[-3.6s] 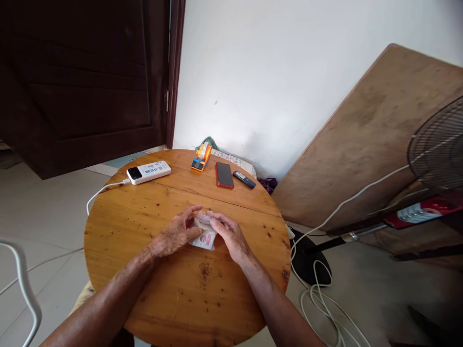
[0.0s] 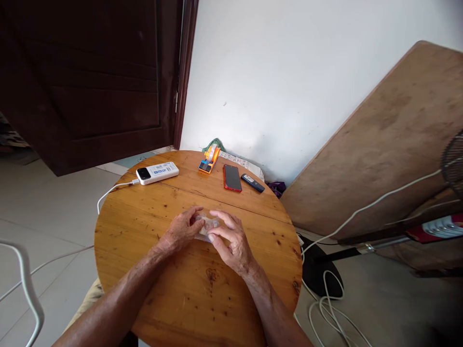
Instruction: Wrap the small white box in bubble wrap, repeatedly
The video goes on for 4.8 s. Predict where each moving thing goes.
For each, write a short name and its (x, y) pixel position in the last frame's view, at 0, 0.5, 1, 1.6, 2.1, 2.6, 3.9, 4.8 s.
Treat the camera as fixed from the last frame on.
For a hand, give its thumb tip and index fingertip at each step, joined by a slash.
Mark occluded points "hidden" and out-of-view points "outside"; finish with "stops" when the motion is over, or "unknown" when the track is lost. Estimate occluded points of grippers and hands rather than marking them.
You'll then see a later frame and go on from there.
small white box: (207, 228) (208, 227) (209, 228) (209, 231) (209, 231) (209, 231) (213, 237) (213, 236)
left hand: (202, 220)/(203, 209) (196, 214)/(196, 203) (199, 220)/(200, 211) (195, 218)/(198, 210) (195, 218)/(197, 209) (197, 219)/(198, 209) (213, 243)/(210, 207) (214, 245)/(208, 205)
right hand: (213, 233)/(207, 235) (222, 228)/(219, 214) (210, 241)/(211, 210) (251, 222)/(257, 197) (249, 218)/(245, 204) (217, 243)/(212, 216) (224, 208)/(221, 209) (221, 210)/(221, 202)

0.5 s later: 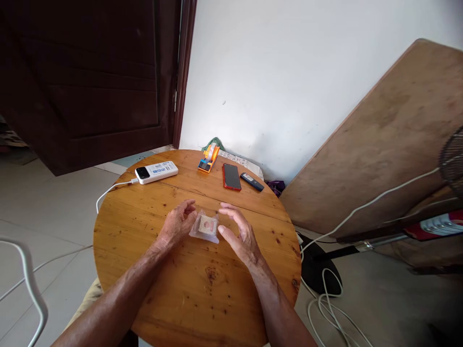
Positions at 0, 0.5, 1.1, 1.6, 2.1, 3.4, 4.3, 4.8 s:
small white box: (208, 226) (208, 227) (209, 229) (209, 229) (209, 229) (212, 235) (212, 234) (211, 248)
bubble wrap sheet: (205, 227) (207, 227) (206, 231) (206, 231) (206, 232) (214, 230) (215, 228) (216, 233)
left hand: (196, 212)/(195, 202) (199, 219)/(200, 210) (194, 217)/(197, 209) (194, 216)/(196, 208) (196, 218)/(197, 208) (212, 241)/(209, 205) (213, 243)/(207, 204) (215, 234)/(216, 221)
right hand: (221, 226)/(219, 213) (209, 240)/(210, 209) (250, 220)/(257, 196) (248, 217)/(245, 202) (216, 241)/(211, 215) (224, 206)/(220, 208) (220, 209)/(221, 200) (229, 203)/(230, 196)

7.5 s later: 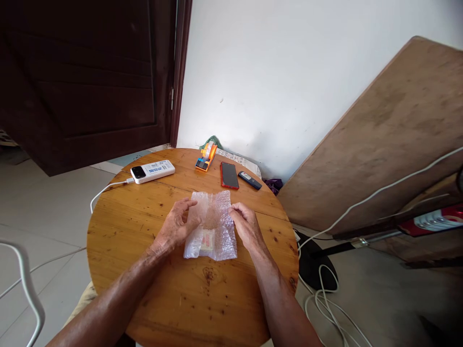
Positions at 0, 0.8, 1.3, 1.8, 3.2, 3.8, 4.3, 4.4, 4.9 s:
bubble wrap sheet: (211, 227) (211, 223) (210, 220) (209, 220) (211, 222) (207, 227) (202, 238) (202, 238) (200, 242)
left hand: (200, 218)/(198, 204) (190, 216)/(191, 209) (183, 211)/(186, 205) (181, 211)/(184, 202) (193, 225)/(201, 215) (195, 274)/(205, 277) (194, 307)/(216, 317) (198, 310)/(219, 323) (211, 282)/(226, 277)
right hand: (229, 209)/(228, 214) (235, 210)/(234, 215) (240, 212)/(238, 217) (240, 216)/(237, 221) (237, 218)/(238, 224) stops

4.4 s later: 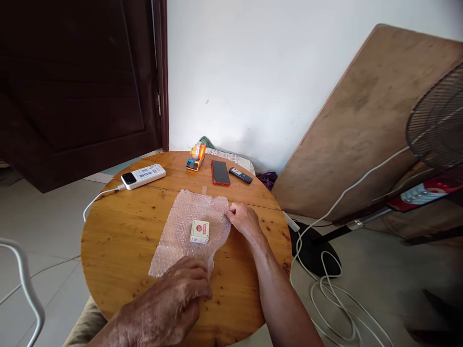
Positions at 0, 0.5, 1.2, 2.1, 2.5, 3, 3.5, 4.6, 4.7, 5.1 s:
small white box: (200, 231) (200, 231) (200, 231) (200, 231) (200, 231) (200, 231) (233, 219) (258, 220) stops
left hand: (192, 301)/(212, 310) (204, 275)/(219, 268) (213, 274)/(218, 275) (212, 275)/(222, 264) (214, 277)/(226, 253) (222, 280)/(226, 256) (223, 281)/(228, 256) (194, 244)/(200, 227) (198, 244)/(201, 226) (193, 236)/(200, 222)
right hand: (230, 212)/(230, 216) (229, 213)/(229, 216) (229, 212)/(229, 215) (230, 212)/(229, 215) (230, 212)/(229, 216) (207, 224)/(206, 213) (232, 222)/(230, 208) (214, 231)/(210, 223) (213, 226)/(210, 219) (212, 212)/(213, 208)

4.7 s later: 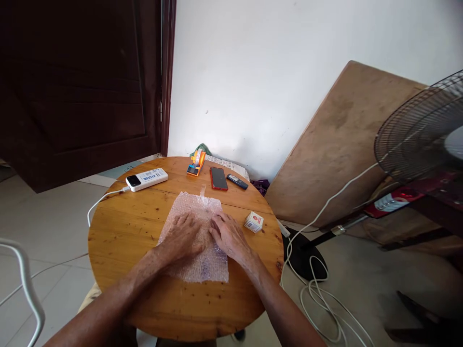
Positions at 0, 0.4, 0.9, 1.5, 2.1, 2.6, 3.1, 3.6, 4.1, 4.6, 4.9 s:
bubble wrap sheet: (198, 237) (195, 228) (193, 224) (194, 233) stops
left hand: (199, 244)/(201, 228) (194, 237)/(201, 224) (188, 233)/(197, 222) (208, 261)/(206, 230) (208, 263)/(206, 231) (208, 263)/(207, 232) (208, 262)/(208, 229) (207, 260)/(210, 225) (207, 260)/(208, 231) (207, 256)/(204, 230) (205, 252)/(204, 228)
right hand: (213, 228)/(210, 221) (211, 215)/(212, 211) (212, 217)/(211, 211) (214, 215)/(212, 210) (215, 215)/(213, 210) (215, 215)/(213, 211) (211, 215)/(209, 207) (207, 219)/(203, 211) (212, 215)/(209, 212) (217, 212)/(212, 209) (217, 214)/(212, 211)

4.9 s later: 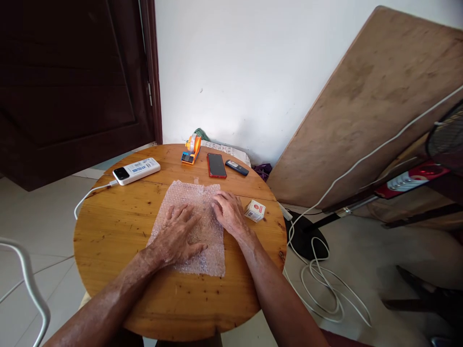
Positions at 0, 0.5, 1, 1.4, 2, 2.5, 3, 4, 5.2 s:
small white box: (255, 210) (255, 210) (250, 209) (194, 213) (190, 220) stops
left hand: (204, 244)/(201, 219) (202, 241)/(198, 218) (185, 217)/(189, 204) (170, 207)/(176, 194) (173, 206)/(181, 199) (174, 207)/(183, 200) stops
right hand: (215, 204)/(210, 201) (241, 203)/(244, 185) (247, 214)/(248, 201) (197, 224)/(194, 206) (197, 229)/(192, 207) (196, 229)/(192, 210) (198, 229)/(191, 210) (198, 230)/(192, 207) (198, 233)/(191, 208)

